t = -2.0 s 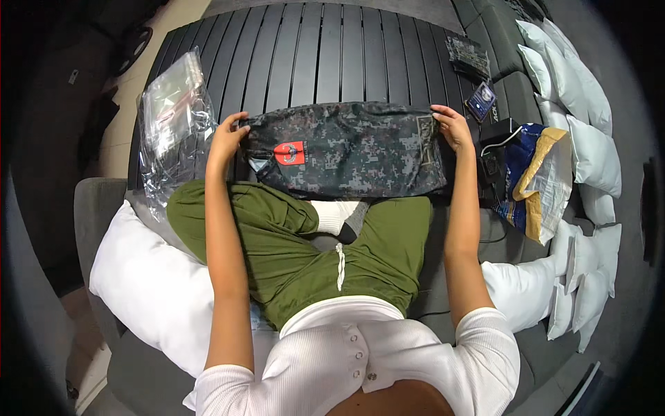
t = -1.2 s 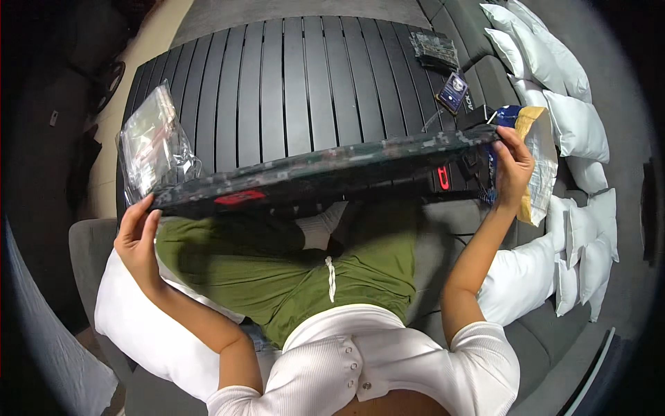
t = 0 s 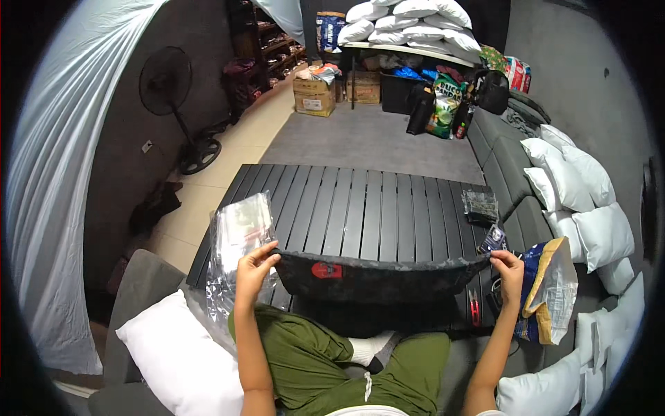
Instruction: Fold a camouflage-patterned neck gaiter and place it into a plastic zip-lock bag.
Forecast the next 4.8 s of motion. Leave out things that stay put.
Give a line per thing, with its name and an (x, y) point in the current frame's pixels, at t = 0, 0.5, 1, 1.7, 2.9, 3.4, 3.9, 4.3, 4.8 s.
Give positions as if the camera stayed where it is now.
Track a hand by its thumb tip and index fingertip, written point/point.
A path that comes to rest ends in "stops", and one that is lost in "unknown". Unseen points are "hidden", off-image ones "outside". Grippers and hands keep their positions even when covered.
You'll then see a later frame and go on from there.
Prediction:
camouflage neck gaiter: (380, 280) (378, 284) (380, 292) (372, 295) (381, 281) (382, 288) (376, 285) (375, 234) (378, 277)
left hand: (277, 260)/(275, 247) (282, 256)/(282, 247) (278, 271)/(279, 258) (271, 263)/(272, 255) (259, 240)/(252, 231) (256, 245)/(253, 240) (290, 234)/(287, 226) (280, 198)/(277, 192) (289, 283)/(290, 280)
right hand: (493, 260)/(492, 253) (482, 274)/(477, 266) (482, 280)/(483, 268) (479, 273)/(480, 264) (504, 251)/(508, 244) (498, 260)/(501, 254) (470, 244)/(471, 236) (474, 212)/(476, 209) (466, 298)/(468, 298)

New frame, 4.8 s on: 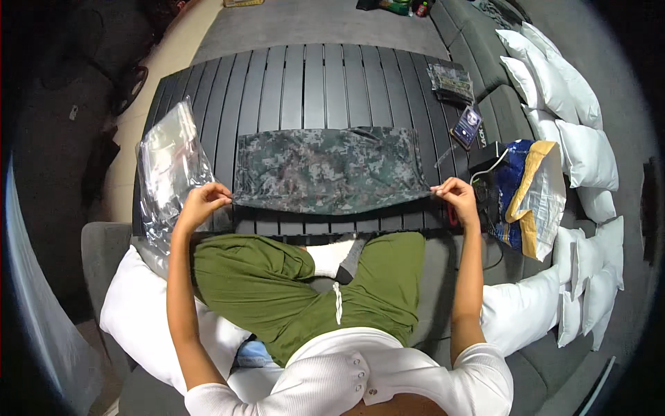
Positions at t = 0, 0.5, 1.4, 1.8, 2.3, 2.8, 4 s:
camouflage neck gaiter: (329, 172) (329, 162) (327, 150) (327, 148) (326, 145) (324, 149) (322, 151)
left hand: (226, 200)/(227, 196) (220, 169)/(221, 172) (227, 138)/(225, 133) (230, 132)/(228, 130) (236, 134)/(225, 139) (234, 141)/(227, 150) (279, 152)/(273, 140)
right hand: (442, 193)/(444, 194) (438, 163)/(438, 163) (422, 126)/(420, 122) (419, 121)/(422, 119) (413, 126)/(422, 131) (411, 125)/(419, 131) (375, 138)/(379, 124)

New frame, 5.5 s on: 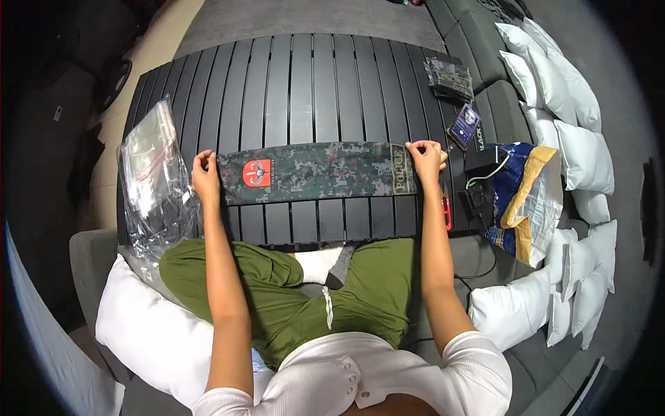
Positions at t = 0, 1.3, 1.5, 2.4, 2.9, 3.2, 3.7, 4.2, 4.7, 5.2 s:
camouflage neck gaiter: (317, 171) (313, 166) (312, 167) (315, 168) (309, 171) (301, 172) (334, 155) (298, 149) (323, 166) (324, 173)
left hand: (212, 154)/(209, 152) (243, 151)/(236, 139) (255, 162)/(244, 145) (269, 172)/(266, 158) (367, 163)/(368, 151) (367, 153)/(366, 159) (339, 128)/(348, 136) (204, 133)/(238, 127) (207, 163)/(221, 160) (229, 180)/(234, 183)
right hand: (409, 144)/(416, 148) (406, 143)/(412, 135) (375, 158)/(381, 136) (402, 164)/(414, 170) (389, 159)/(396, 150) (358, 180)/(359, 165) (380, 187)/(334, 179) (404, 161)/(369, 144) (438, 164)/(428, 147) (425, 163)/(411, 152)

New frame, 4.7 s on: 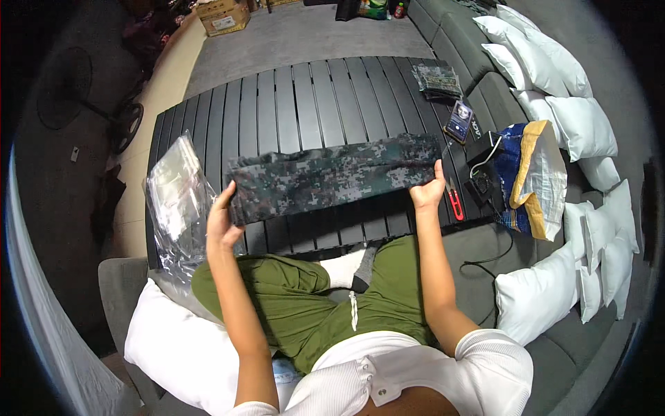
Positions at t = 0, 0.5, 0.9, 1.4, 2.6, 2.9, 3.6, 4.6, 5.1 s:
camouflage neck gaiter: (335, 176) (337, 186) (338, 188) (339, 188) (337, 189) (338, 188) (342, 186) (337, 187) (342, 189)
left hand: (231, 183)/(243, 179) (252, 203)/(257, 206) (248, 198)/(246, 206) (248, 197)/(244, 202) (252, 203)/(243, 199) (251, 199)/(243, 196) (268, 203)/(260, 202) (267, 233)/(254, 225) (246, 200)/(241, 195)
right hand: (439, 160)/(428, 147) (427, 162)/(412, 154) (424, 163)/(415, 157) (426, 162)/(419, 159) (423, 147)/(430, 150) (421, 149)/(425, 151) (427, 153)/(425, 145) (430, 163)/(422, 152) (443, 152)/(442, 144)

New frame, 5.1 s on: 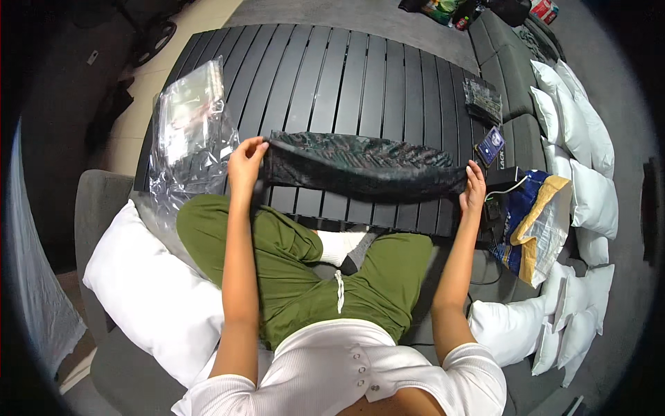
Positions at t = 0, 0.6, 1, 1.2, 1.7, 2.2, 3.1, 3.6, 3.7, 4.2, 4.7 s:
left hand: (263, 144)/(259, 138) (273, 141)/(271, 136) (270, 136)/(266, 135) (272, 133)/(267, 132) (267, 134)/(265, 133) (266, 133)/(265, 130) (268, 135)/(266, 126) (271, 134)/(263, 129) (272, 135)/(263, 131) (269, 134)/(264, 131) (262, 139)/(256, 130)
right hand: (468, 168)/(469, 160) (458, 164)/(458, 159) (456, 161)/(455, 157) (453, 158)/(454, 154) (457, 160)/(453, 154) (453, 172)/(453, 164) (456, 156)/(457, 159) stops

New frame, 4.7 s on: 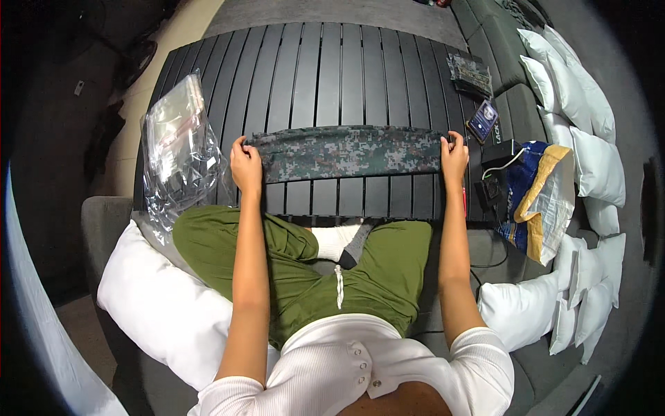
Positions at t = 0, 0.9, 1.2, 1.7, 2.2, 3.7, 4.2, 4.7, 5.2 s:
left hand: (246, 145)/(239, 137) (251, 131)/(246, 134) (287, 139)/(279, 127) (285, 143)/(277, 124) (301, 151)/(298, 136) (274, 153)/(267, 142) (263, 155)/(247, 146) (254, 153)/(247, 150) (282, 145)/(269, 128)
right hand: (443, 139)/(450, 134) (438, 132)/(445, 132) (419, 134)/(429, 119) (439, 150)/(449, 134) (436, 127)/(445, 137) (442, 143)/(452, 148) (440, 142)/(445, 146) (439, 153)/(451, 157) (411, 146)/(421, 127)

